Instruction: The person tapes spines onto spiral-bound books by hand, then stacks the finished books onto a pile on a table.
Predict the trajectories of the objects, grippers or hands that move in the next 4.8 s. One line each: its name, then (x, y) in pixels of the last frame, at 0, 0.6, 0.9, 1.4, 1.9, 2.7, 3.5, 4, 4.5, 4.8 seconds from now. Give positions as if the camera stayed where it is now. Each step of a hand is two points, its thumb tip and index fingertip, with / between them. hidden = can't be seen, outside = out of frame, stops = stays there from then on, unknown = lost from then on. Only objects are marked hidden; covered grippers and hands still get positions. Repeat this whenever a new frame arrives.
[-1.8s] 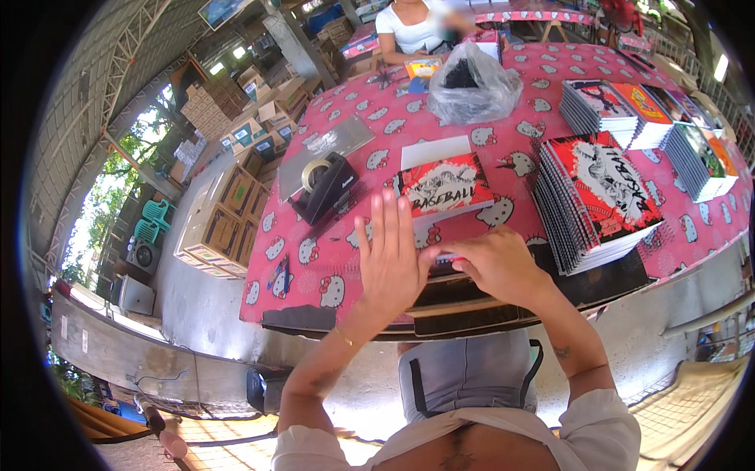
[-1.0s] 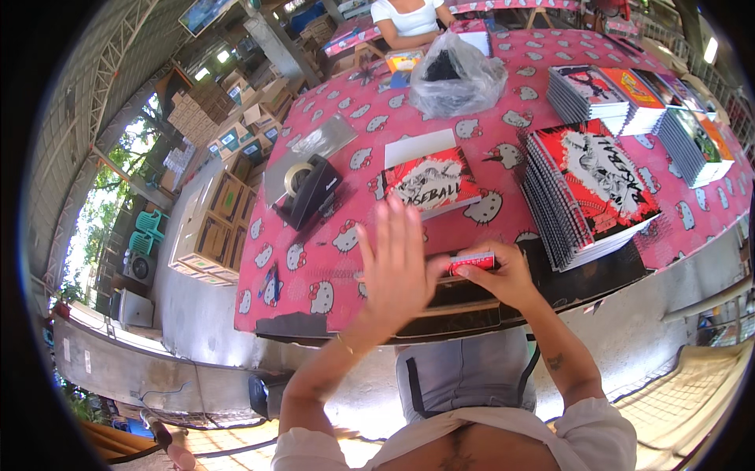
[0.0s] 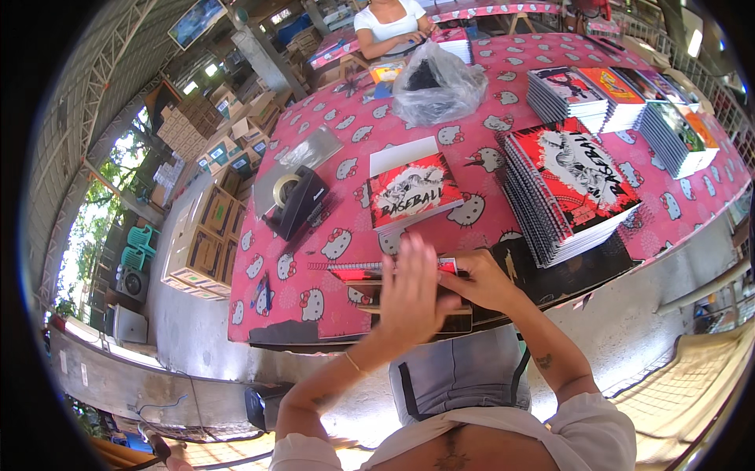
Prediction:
red Baseball notebook: (389, 271) (390, 271) (389, 272) (389, 272) (582, 124) (566, 168) stops
red Baseball notebook: (413, 191) (413, 191) (413, 191) (413, 191) (413, 191) (410, 190) (406, 275) (438, 265) (422, 263) (422, 263)
black spiral coil: hidden hidden hidden hidden hidden hidden hidden (313, 214) (324, 248) (327, 282)
left hand: (458, 300)/(427, 249) (452, 290)/(441, 251) (434, 269)/(424, 241) (423, 272)/(416, 257) (525, 175)/(552, 158) (397, 218)/(399, 206) (385, 288)/(381, 256) (327, 211)/(323, 207) (346, 250)/(344, 240) (361, 277)/(359, 266)
right hand: (439, 279)/(434, 260) (443, 276)/(443, 263) (452, 274)/(451, 262) (441, 261)/(451, 251) (623, 206)/(643, 172) (557, 282)/(559, 242) (440, 285)/(447, 247) (468, 274)/(484, 233) (391, 273)/(381, 258) (388, 265)/(385, 258)

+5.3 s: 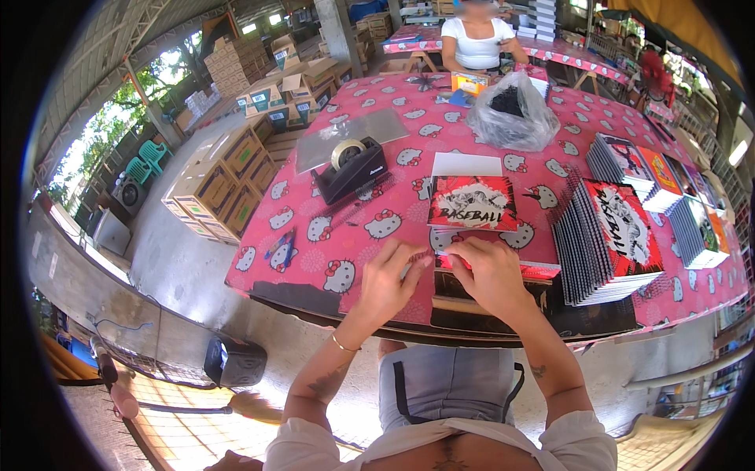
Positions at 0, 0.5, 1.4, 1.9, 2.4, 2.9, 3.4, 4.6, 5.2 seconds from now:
red Baseball notebook: (497, 267) (492, 266) (497, 264) (498, 257) (505, 261) (499, 260) (485, 257) (479, 259) (474, 262)
black spiral coil: (383, 252) (384, 252) (391, 244) (405, 247) (440, 248) (448, 252) (449, 247) (465, 253) (463, 257)
left hand: (424, 258)/(421, 248) (433, 265)/(430, 250) (464, 298)/(444, 255) (465, 297)/(458, 253) (480, 286)/(474, 237) (487, 285)/(483, 235) (496, 296)/(491, 243) (508, 272)/(504, 261) (499, 275)/(501, 260)
right hand: (454, 260)/(454, 253) (453, 262)/(454, 254) (478, 256)/(473, 249) (501, 267)/(493, 252) (494, 269)/(487, 247) (509, 277)/(511, 264) (500, 277)/(499, 262) (524, 269)/(520, 260) (506, 270)/(522, 267)

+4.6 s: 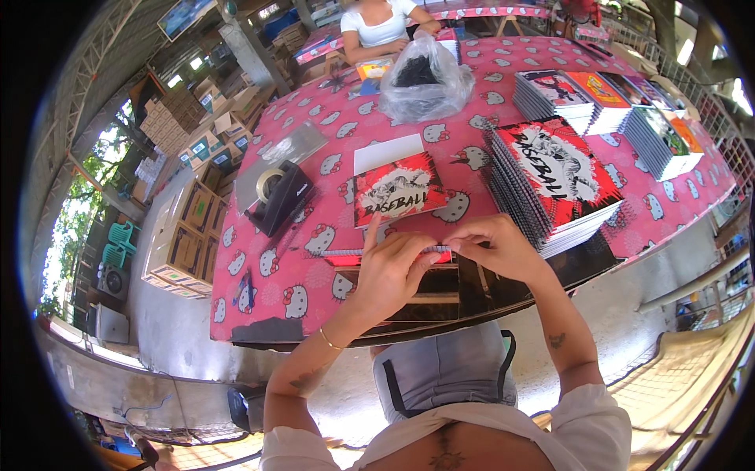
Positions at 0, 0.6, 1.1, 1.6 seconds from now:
red Baseball notebook: (387, 257) (383, 261) (560, 139) (554, 173)
black spiral coil: (385, 251) (383, 255) (550, 142) (515, 191)
left hand: (435, 256)/(428, 245) (427, 261)/(424, 247) (557, 60)/(528, 18) (554, 146)/(550, 122)
right hand: (454, 247)/(448, 239) (435, 253)/(450, 246) (543, 229)/(566, 179) (611, 208)/(623, 172)

